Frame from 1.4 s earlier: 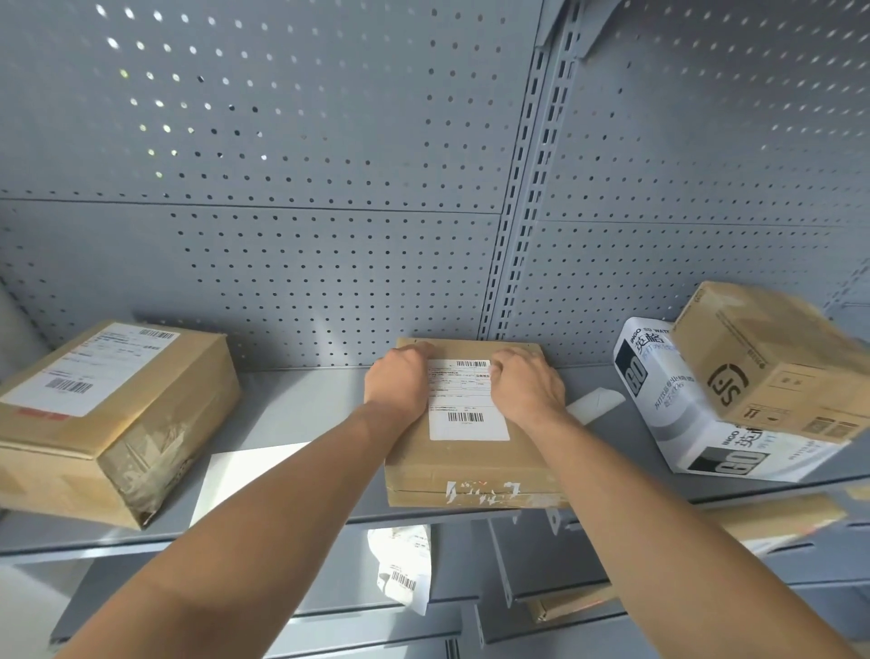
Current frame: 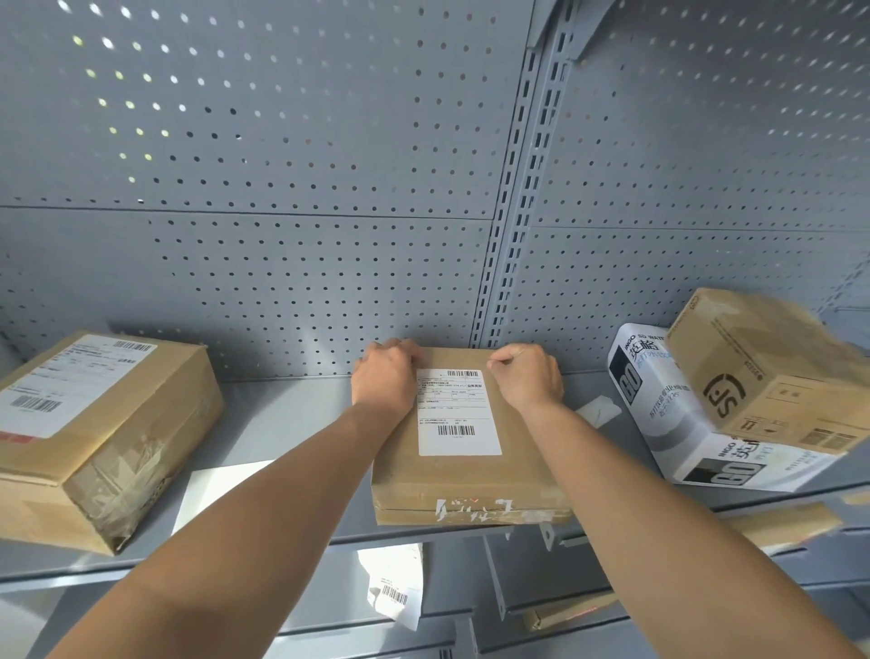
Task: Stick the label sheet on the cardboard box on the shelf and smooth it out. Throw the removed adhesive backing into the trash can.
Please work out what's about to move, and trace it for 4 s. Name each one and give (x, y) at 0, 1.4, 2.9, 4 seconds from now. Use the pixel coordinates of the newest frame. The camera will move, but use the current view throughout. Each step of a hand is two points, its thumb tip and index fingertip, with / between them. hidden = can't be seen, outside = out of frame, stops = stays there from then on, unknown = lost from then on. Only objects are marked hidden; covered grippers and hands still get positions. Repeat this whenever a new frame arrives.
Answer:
white adhesive backing strip: (597, 412) (578, 422) outside outside
left hand: (397, 366)/(415, 358) (451, 361)/(450, 349) outside outside
right hand: (494, 362)/(487, 362) (607, 420)/(594, 412) outside outside

